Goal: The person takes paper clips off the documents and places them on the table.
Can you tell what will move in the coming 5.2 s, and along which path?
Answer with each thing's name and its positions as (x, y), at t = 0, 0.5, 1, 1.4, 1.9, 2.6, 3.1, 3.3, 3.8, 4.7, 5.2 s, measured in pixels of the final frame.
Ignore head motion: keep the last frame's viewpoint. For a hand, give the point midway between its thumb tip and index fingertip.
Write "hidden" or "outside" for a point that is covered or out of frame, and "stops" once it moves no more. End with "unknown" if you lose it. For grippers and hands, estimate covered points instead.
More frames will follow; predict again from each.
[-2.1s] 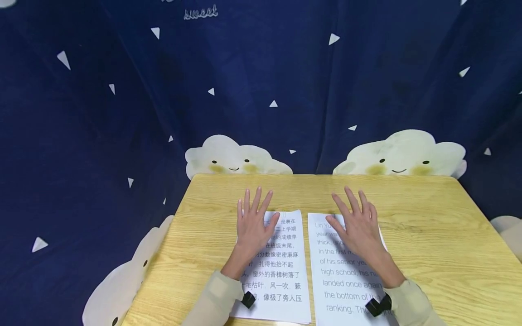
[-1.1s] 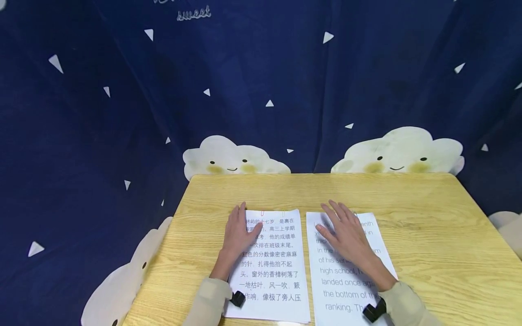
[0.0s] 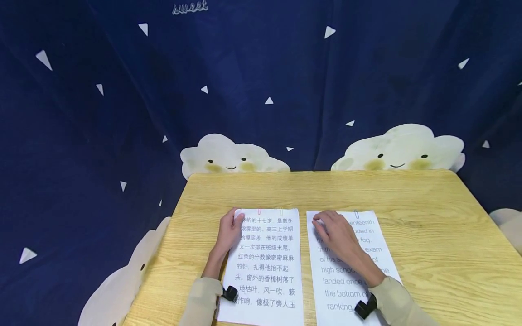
Chinese text document: (263, 264) (269, 264) (278, 266) (284, 267) (288, 269) (288, 270) (291, 271) (293, 269) (300, 259) (302, 260) (304, 260)
yellow paper clip: (283, 213) (289, 213) (296, 213) (301, 211) (306, 213) (307, 215) (310, 216) (313, 214) (323, 206) stops
left hand: (247, 214) (252, 213) (257, 212) (261, 212) (262, 214) (263, 217) (266, 217) (268, 214) (276, 204) stops
right hand: (315, 220) (311, 206) (301, 210) (305, 209) (308, 210) (310, 212) (314, 213) (317, 212) (328, 204) stops

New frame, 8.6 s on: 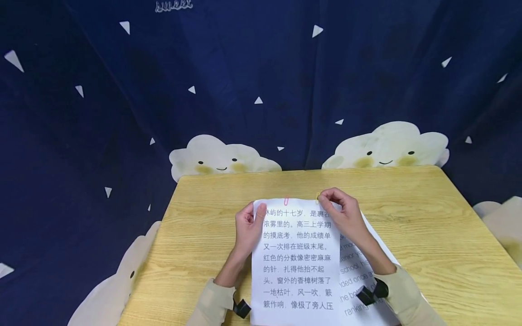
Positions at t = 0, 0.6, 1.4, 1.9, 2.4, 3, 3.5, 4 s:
yellow paper clip: (318, 198) (321, 197) (333, 193) (337, 191) (339, 189) (347, 185) (354, 182) (360, 180)
right hand: (322, 199) (325, 197) (336, 191) (341, 189) (343, 187) (351, 183) (357, 181) (364, 180)

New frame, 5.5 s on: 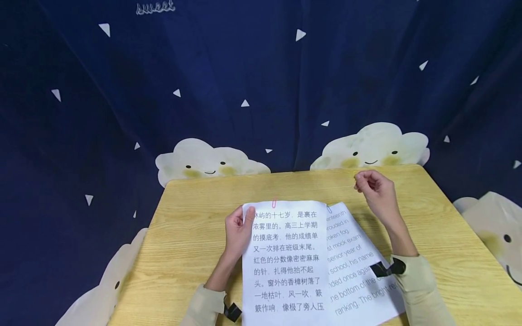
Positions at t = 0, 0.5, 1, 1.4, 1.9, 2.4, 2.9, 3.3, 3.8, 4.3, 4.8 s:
yellow paper clip: (355, 178) (355, 179) (355, 179) (356, 179) (357, 179) (358, 180) (364, 182) (363, 184) stops
right hand: (358, 178) (359, 178) (360, 179) (360, 179) (361, 179) (361, 180) (366, 182) (367, 184) stops

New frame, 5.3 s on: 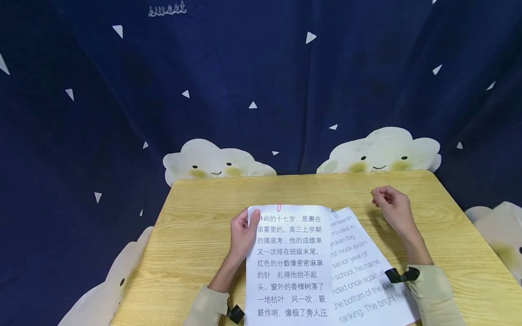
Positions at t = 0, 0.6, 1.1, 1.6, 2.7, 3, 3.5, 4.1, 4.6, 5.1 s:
yellow paper clip: (371, 193) (371, 194) (370, 196) (371, 198) (371, 202) (372, 203) (373, 204) (372, 205) (371, 206) hidden
right hand: (374, 192) (374, 193) (374, 194) (375, 197) (374, 200) (376, 200) stops

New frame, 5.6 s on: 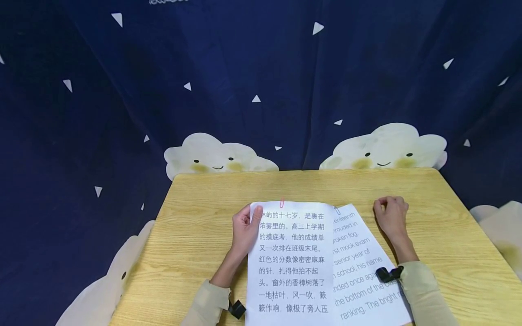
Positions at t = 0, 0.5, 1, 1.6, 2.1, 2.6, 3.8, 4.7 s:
right hand: (380, 202) (376, 205) (375, 204) (382, 199) (383, 198) (380, 193) (363, 190) (348, 193)

